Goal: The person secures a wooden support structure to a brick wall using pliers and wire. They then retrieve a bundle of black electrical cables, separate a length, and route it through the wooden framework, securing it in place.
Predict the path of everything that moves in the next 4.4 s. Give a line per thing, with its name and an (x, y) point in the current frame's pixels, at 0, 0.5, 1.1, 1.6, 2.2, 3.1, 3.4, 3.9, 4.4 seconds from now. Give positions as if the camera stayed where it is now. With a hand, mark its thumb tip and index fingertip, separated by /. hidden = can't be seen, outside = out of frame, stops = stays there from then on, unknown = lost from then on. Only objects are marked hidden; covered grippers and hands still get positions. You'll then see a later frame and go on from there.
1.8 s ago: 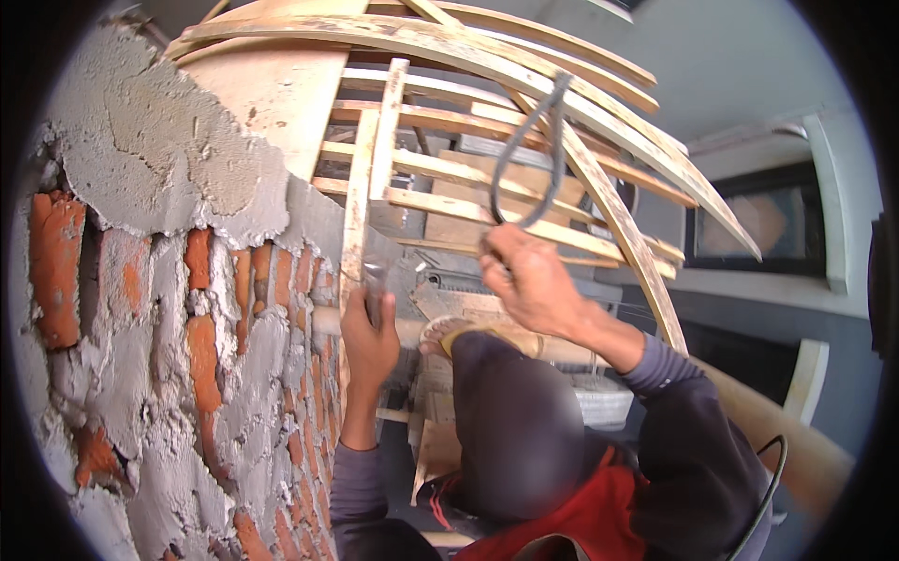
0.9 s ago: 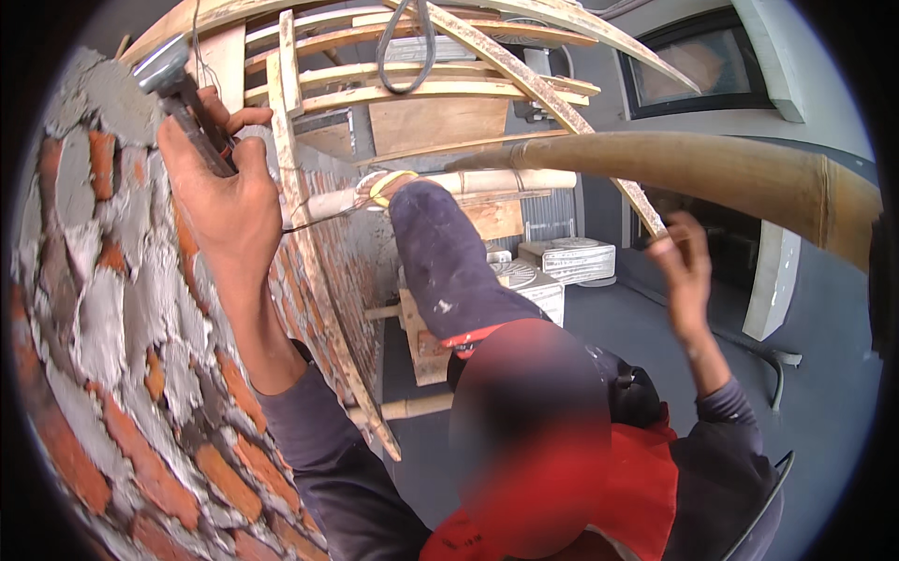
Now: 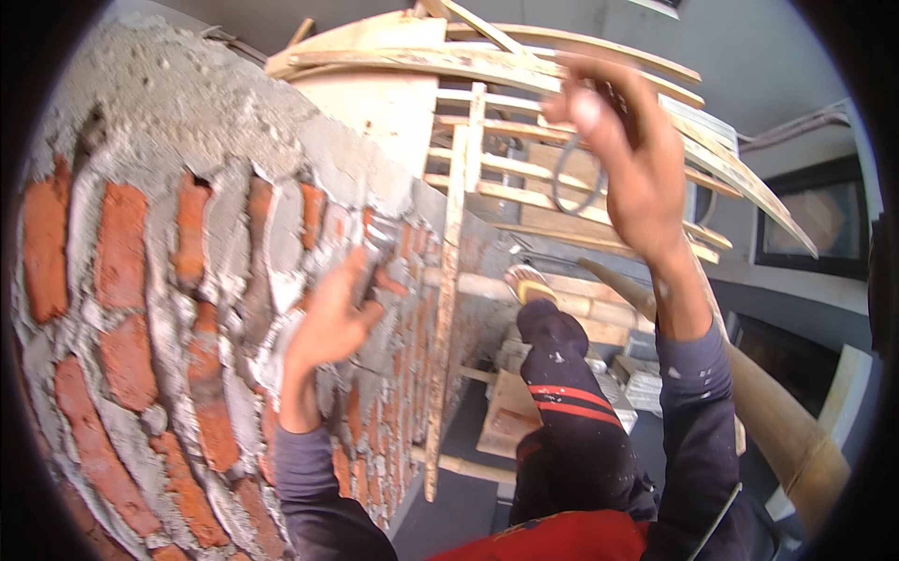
metal pliers: (372, 257) (361, 260) (368, 294) (372, 301) (364, 346) hidden hidden hidden hidden
thin strand of tie wire: (429, 222) (419, 213) (461, 149) (467, 156) hidden hidden hidden hidden hidden
left hand: (368, 310)/(384, 267) (355, 306)/(380, 266) (361, 318)/(387, 279) (374, 325)/(394, 302) (386, 322)/(400, 304) unknown
right hand: (572, 110)/(555, 71) (166, 19)/(169, 67) (144, 71)/(155, 99) (153, 82)/(169, 111) (163, 52)/(185, 98) (140, 67)/(189, 68) (142, 61)/(189, 68) (142, 76)/(191, 75) (153, 79)/(178, 65)

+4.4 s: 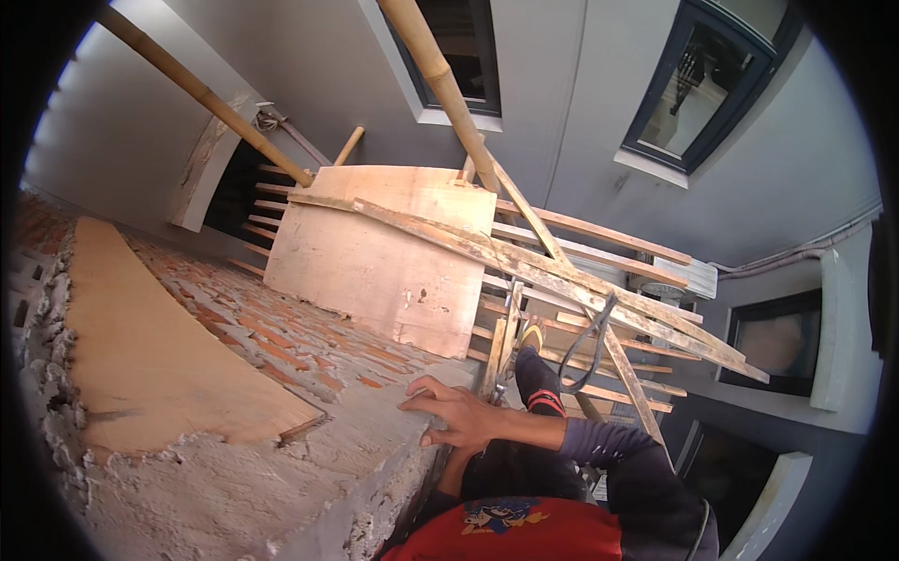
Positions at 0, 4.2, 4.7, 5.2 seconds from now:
metal pliers: hidden (260, 204) (277, 173) (301, 156)
thin strand of tie wire: hidden (279, 181) (325, 135) (381, 118)

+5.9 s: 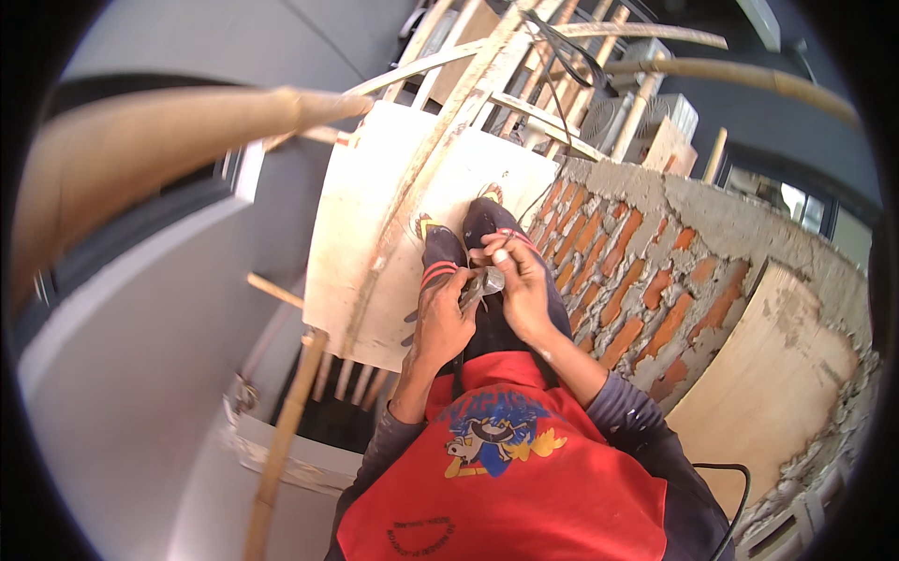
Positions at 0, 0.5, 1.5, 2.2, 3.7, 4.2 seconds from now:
metal pliers: (480, 286) (420, 171) (370, 151) (470, 144) hidden hidden
thin strand of tie wire: (562, 154) (707, 163) (544, 147) (563, 108) (525, 97) (520, 107)
left hand: (475, 293)/(473, 272) (440, 184)/(421, 173) (380, 158)/(367, 145) (586, 88)/(591, 93) (540, 39)/(550, 39) (536, 66)/(542, 70)
right hand: (504, 249)/(491, 249) (685, 173)/(680, 162) (602, 118)/(597, 102) (557, 118)/(546, 110) (529, 131)/(527, 121) (529, 139)/(522, 135)

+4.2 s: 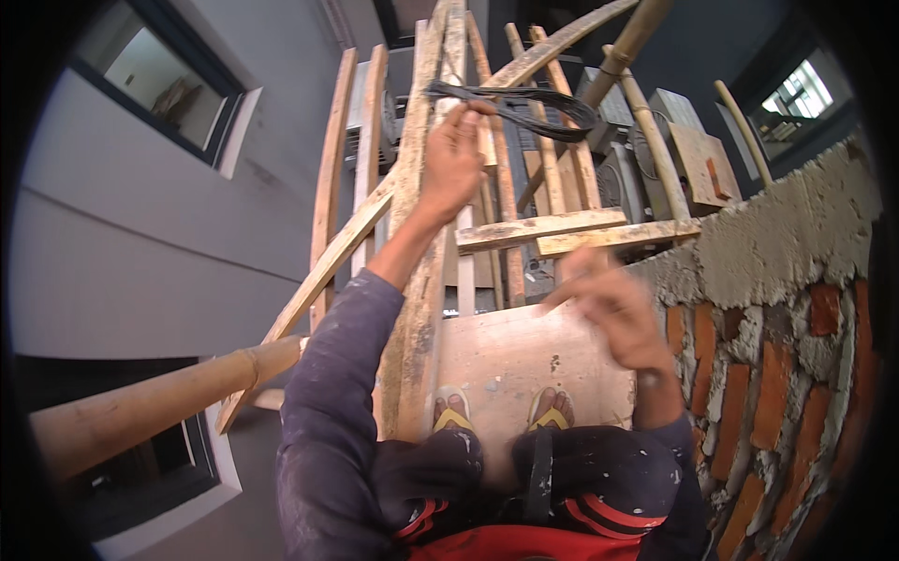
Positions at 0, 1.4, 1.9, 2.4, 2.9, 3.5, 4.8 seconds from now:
thin strand of tie wire: (506, 224) (542, 228) (538, 246) (581, 236) (583, 237) (520, 259) (548, 299)
left hand: (478, 111)/(499, 117) (522, 133)/(534, 137) (517, 134)/(531, 137) (503, 166)/(515, 162) (575, 146)/(584, 124) (539, 151)/(553, 142) (513, 145)/(522, 145)
right hand: (574, 296)/(552, 296) (553, 309)/(547, 301) (563, 320)/(557, 317) (642, 266)/(635, 258) (596, 282)/(587, 272) (538, 325)/(523, 324) (612, 423)/(614, 412)

